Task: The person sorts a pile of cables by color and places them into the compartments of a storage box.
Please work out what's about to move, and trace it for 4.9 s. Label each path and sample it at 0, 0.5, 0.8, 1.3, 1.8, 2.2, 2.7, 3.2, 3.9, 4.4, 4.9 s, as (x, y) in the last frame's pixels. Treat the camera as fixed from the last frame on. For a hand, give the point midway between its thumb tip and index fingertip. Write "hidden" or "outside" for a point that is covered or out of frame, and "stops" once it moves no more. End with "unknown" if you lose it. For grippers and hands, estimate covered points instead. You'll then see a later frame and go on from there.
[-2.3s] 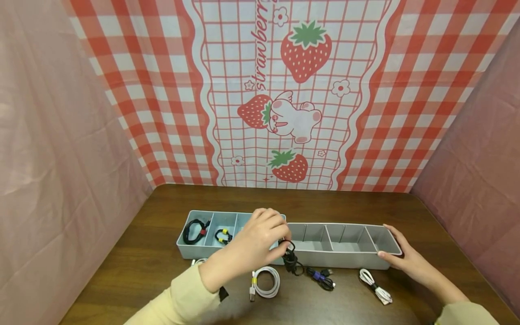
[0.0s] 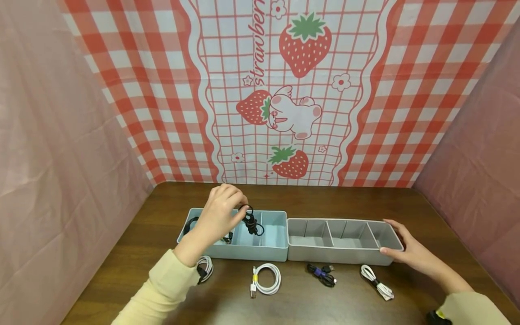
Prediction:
black bundled cable: (251, 222) (244, 225) (243, 226) (241, 227) (241, 226) (241, 225) (243, 226) (244, 225) (237, 220) stops
left hand: (252, 205) (249, 207) (249, 208) (248, 211) (249, 210) (246, 208) (246, 209) (249, 210) (255, 212) (260, 215) (269, 220)

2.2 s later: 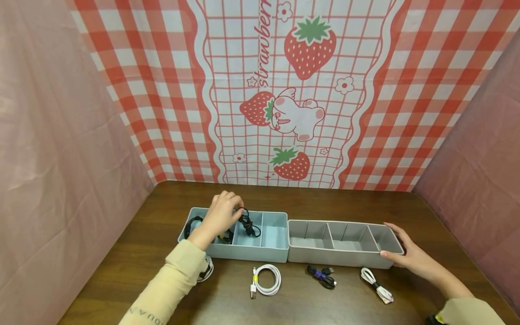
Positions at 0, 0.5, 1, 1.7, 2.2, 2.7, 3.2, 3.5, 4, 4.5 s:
left hand: (248, 209) (248, 209) (251, 211) (257, 213) (262, 215) (271, 220) (284, 230) (295, 238) (307, 248) (317, 262)

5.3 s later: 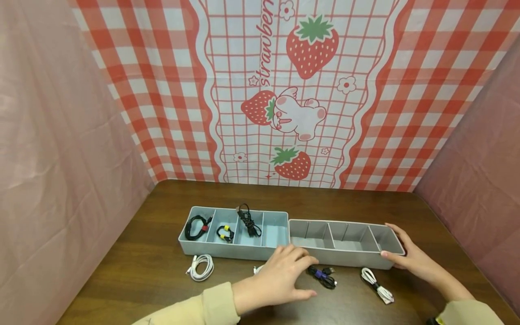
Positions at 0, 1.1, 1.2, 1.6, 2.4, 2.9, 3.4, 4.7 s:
black cable with purple tie: (323, 276) (323, 276) (323, 276) (323, 276) (323, 279) (321, 283) (319, 287) (307, 288)
left hand: (321, 276) (320, 277) (319, 277) (317, 275) (317, 282) (316, 286) (315, 287) (311, 278)

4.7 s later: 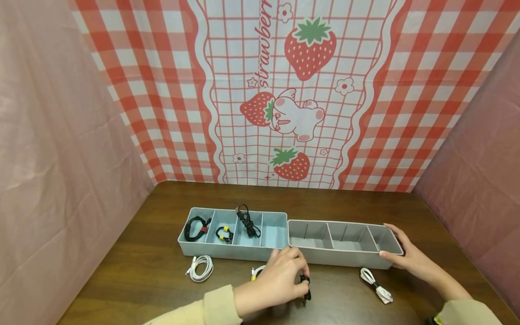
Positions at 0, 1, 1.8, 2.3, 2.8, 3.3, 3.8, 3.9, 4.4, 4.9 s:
black cable with purple tie: (306, 288) (295, 270) (293, 260) (286, 246) (278, 236) (272, 235) (270, 234) stops
left hand: (310, 278) (300, 261) (298, 251) (289, 236) (282, 228) (277, 227) stops

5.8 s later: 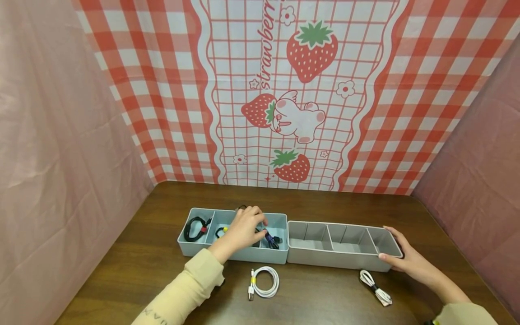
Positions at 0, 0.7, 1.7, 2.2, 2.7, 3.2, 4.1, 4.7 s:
left hand: (272, 228) (274, 228) (256, 227) (237, 221) (214, 219) (197, 220) (196, 226) (199, 227)

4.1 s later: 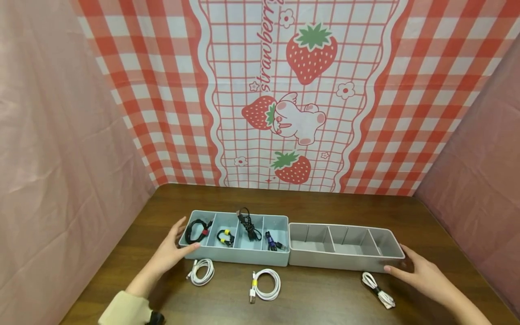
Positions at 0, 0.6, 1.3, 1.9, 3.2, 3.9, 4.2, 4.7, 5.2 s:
white cable with black tie: (378, 290) (378, 290) (378, 290) (378, 289) (375, 280) (369, 271) (368, 267) (366, 258) (358, 246)
right hand: (396, 254) (395, 274) (384, 296) (387, 300) (387, 283) (382, 273) (381, 269) (380, 260) (373, 248)

